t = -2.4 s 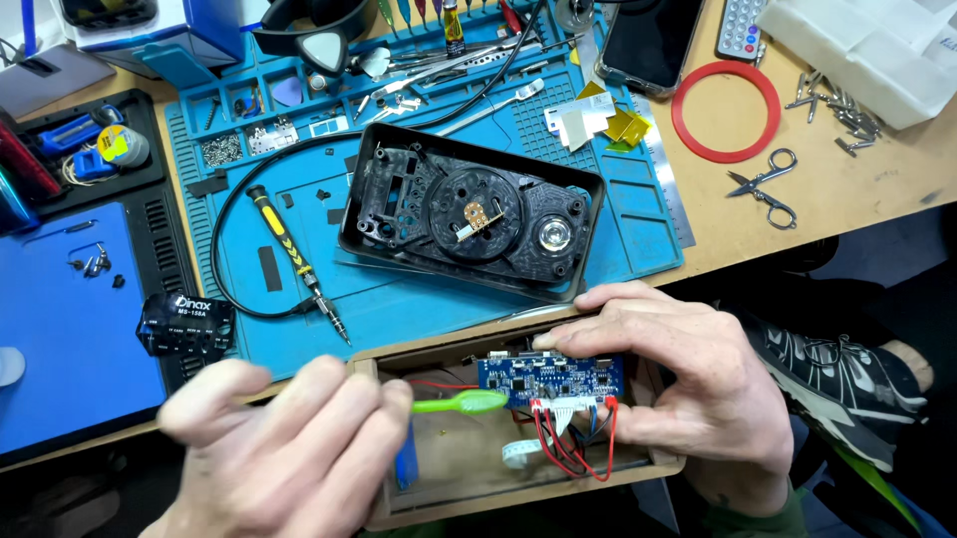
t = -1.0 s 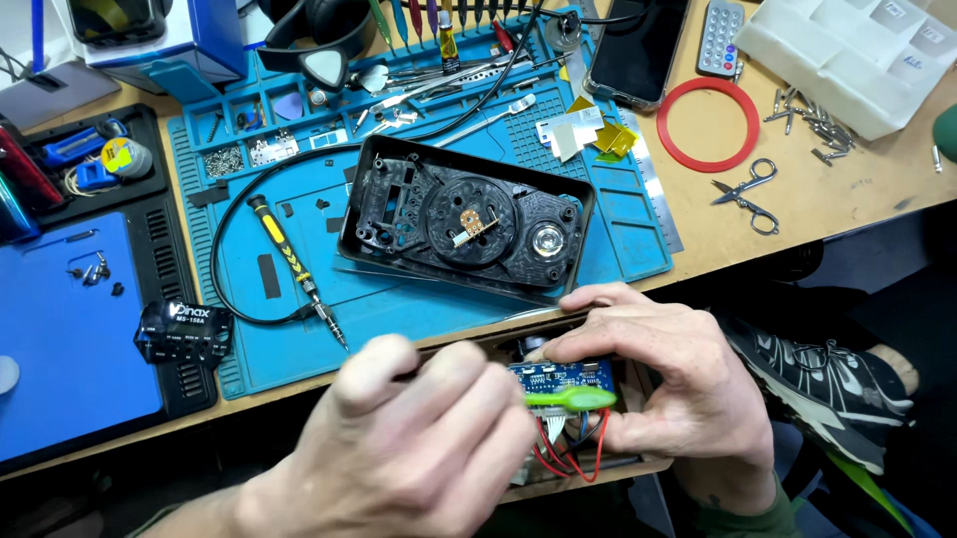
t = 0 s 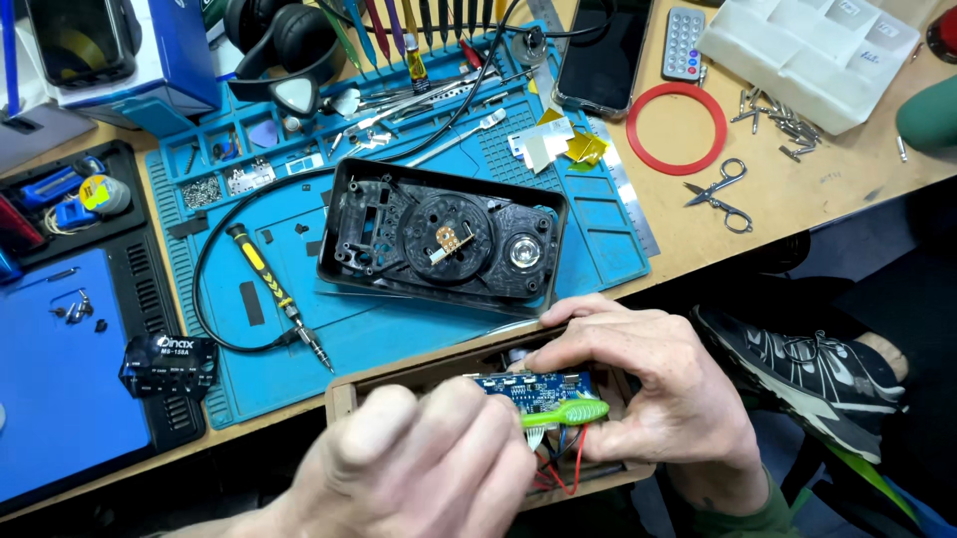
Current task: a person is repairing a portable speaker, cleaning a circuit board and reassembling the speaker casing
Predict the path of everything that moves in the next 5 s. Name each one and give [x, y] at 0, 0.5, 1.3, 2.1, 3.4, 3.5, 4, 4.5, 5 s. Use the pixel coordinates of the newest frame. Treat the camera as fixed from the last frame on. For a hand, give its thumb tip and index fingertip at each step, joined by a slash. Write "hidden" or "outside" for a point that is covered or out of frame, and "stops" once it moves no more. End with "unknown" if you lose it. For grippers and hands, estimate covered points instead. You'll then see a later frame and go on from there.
green toothbrush: [546, 417] [512, 381] [440, 403] [486, 368] [418, 411] [403, 381] [451, 400] [495, 392] [514, 367]
left hand: [521, 440]/[476, 474] [462, 401]/[438, 434] [354, 371]/[379, 395] [435, 365]/[426, 410] [339, 413]/[378, 410] [316, 371]/[349, 400] [372, 408]/[396, 417] [458, 394]/[435, 427] [479, 384]/[451, 422]
right hand: [553, 436]/[536, 368] [539, 426]/[532, 365] [549, 425]/[526, 364] [548, 413]/[535, 358] [543, 432]/[538, 357] [545, 435]/[536, 351] [538, 421]/[534, 351] [545, 416]/[531, 358] [542, 407]/[525, 354]

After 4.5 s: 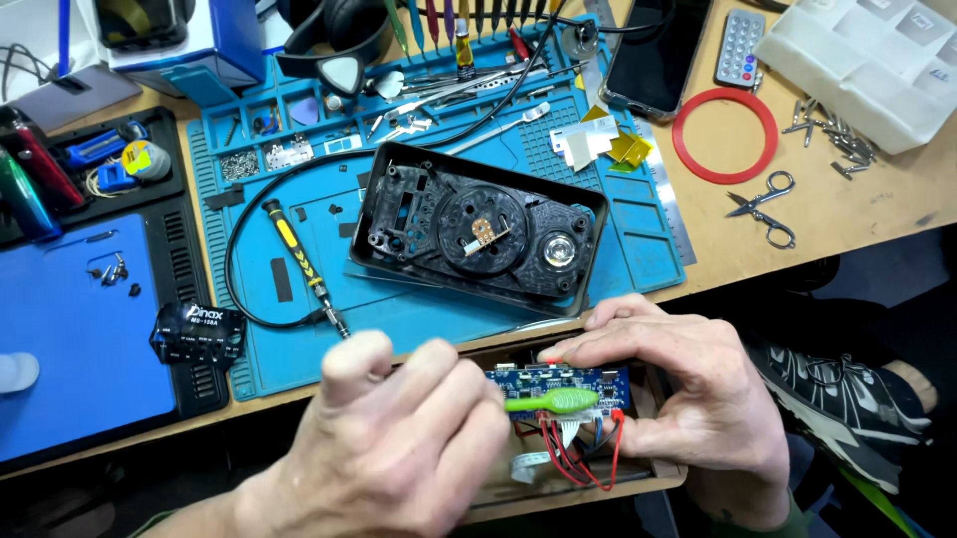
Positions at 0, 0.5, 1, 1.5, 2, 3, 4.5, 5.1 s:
green toothbrush: [535, 403] [555, 379] [481, 414] [429, 410] [493, 406] [454, 421] [445, 414] [503, 411]
left hand: [498, 403]/[469, 433] [524, 396]/[487, 430] [434, 392]/[404, 452] [379, 389]/[368, 431] [443, 379]/[428, 423] [378, 405]/[394, 409] [375, 365]/[388, 419] [420, 342]/[433, 398]
right hand: [579, 429]/[566, 368] [573, 418]/[560, 363] [577, 425]/[572, 363] [579, 430]/[575, 363] [582, 430]/[571, 362] [576, 431]/[585, 363] [577, 437]/[580, 359] [573, 451]/[567, 378]

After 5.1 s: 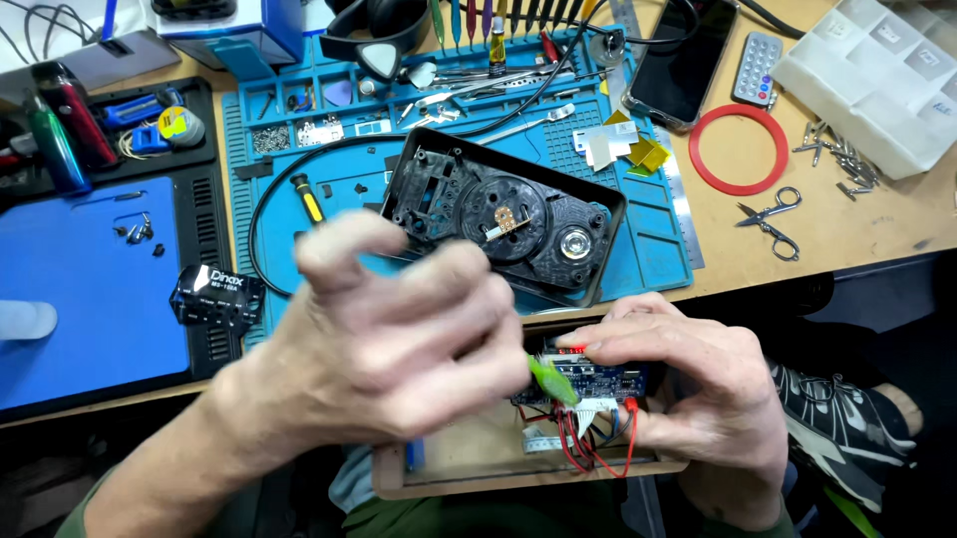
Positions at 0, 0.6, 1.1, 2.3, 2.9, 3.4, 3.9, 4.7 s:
green toothbrush: [543, 374] [637, 378] [556, 386] [171, 250] [169, 292] stops
blue circuit board with display and knob: [580, 381] [612, 389] [576, 373] [549, 425] [546, 471] [548, 466] [545, 455] [544, 450]
left hand: [473, 300]/[478, 357] [609, 333]/[573, 361] [504, 374]/[489, 388] [216, 293]/[176, 278] [488, 494]/[491, 478] [483, 529]/[508, 507] [484, 509]/[505, 494] outside/[506, 506]
right hand: [593, 427]/[591, 359] [604, 404]/[600, 348] [593, 412]/[599, 340] [586, 446]/[602, 386] [576, 504]/[597, 408] [578, 449]/[610, 400] [596, 436]/[603, 409] [605, 414]/[599, 379]

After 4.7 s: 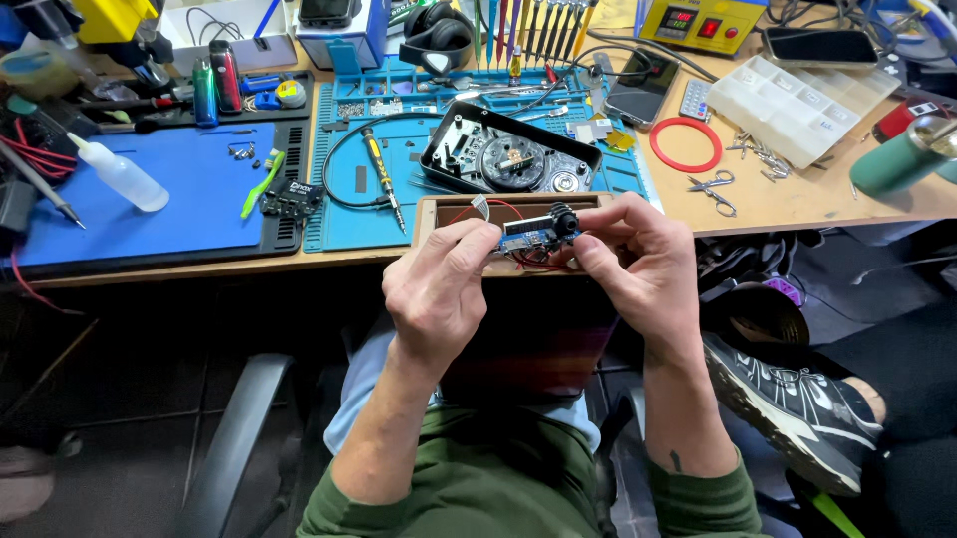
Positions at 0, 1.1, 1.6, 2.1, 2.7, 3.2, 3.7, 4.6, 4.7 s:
blue circuit board with display and knob: [534, 233] [527, 238] [528, 245] [527, 248] [541, 253] [536, 260] [535, 265] stops
left hand: [493, 243]/[507, 232] [495, 246]/[493, 218] [492, 244]/[490, 220] [496, 251]/[491, 220] [498, 292]/[460, 212] [529, 274]/[529, 234] [525, 281]/[531, 243] stops
right hand: [578, 239]/[575, 221] [587, 242]/[587, 227] [587, 246]/[589, 230] [590, 257]/[584, 202] [589, 264]/[575, 215] [588, 276]/[578, 227] [588, 278]/[577, 229] [578, 280]/[574, 229] [579, 280]/[575, 229]

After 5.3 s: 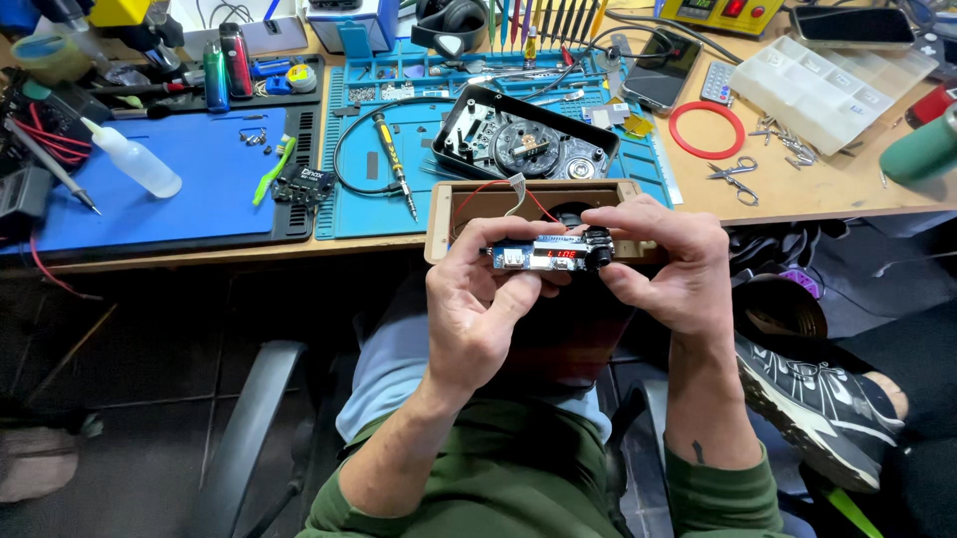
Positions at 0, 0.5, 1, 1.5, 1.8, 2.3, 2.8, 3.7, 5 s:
right hand: [594, 268]/[592, 215] [593, 271]/[591, 217] [594, 268]/[591, 214] [596, 262]/[590, 209] [601, 258]/[588, 209] [592, 270]/[579, 209] [590, 267]/[578, 209] [591, 277]/[585, 221] [823, 198]/[738, 87]

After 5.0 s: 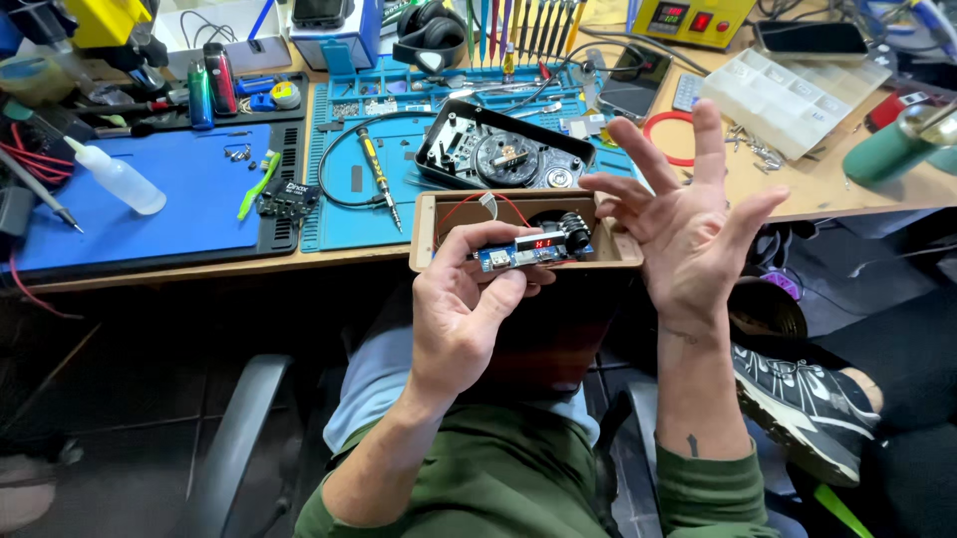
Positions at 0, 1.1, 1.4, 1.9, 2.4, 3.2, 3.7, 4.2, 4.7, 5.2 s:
left hand: [523, 272]/[518, 239] [511, 271]/[504, 264] [503, 271]/[502, 262] [506, 266]/[505, 260] [510, 267]/[502, 256] [508, 268]/[506, 258] [508, 272]/[509, 259] [503, 271]/[504, 260] [505, 271]/[506, 262] [500, 275]/[504, 268]
right hand: [783, 199]/[705, 98] [615, 249]/[610, 244] [586, 246]/[590, 237] [606, 253]/[595, 242] [564, 297]/[602, 234] [551, 298]/[607, 235] [558, 292]/[592, 233] [556, 291]/[571, 243] [566, 297]/[601, 230] [576, 259]/[588, 245]

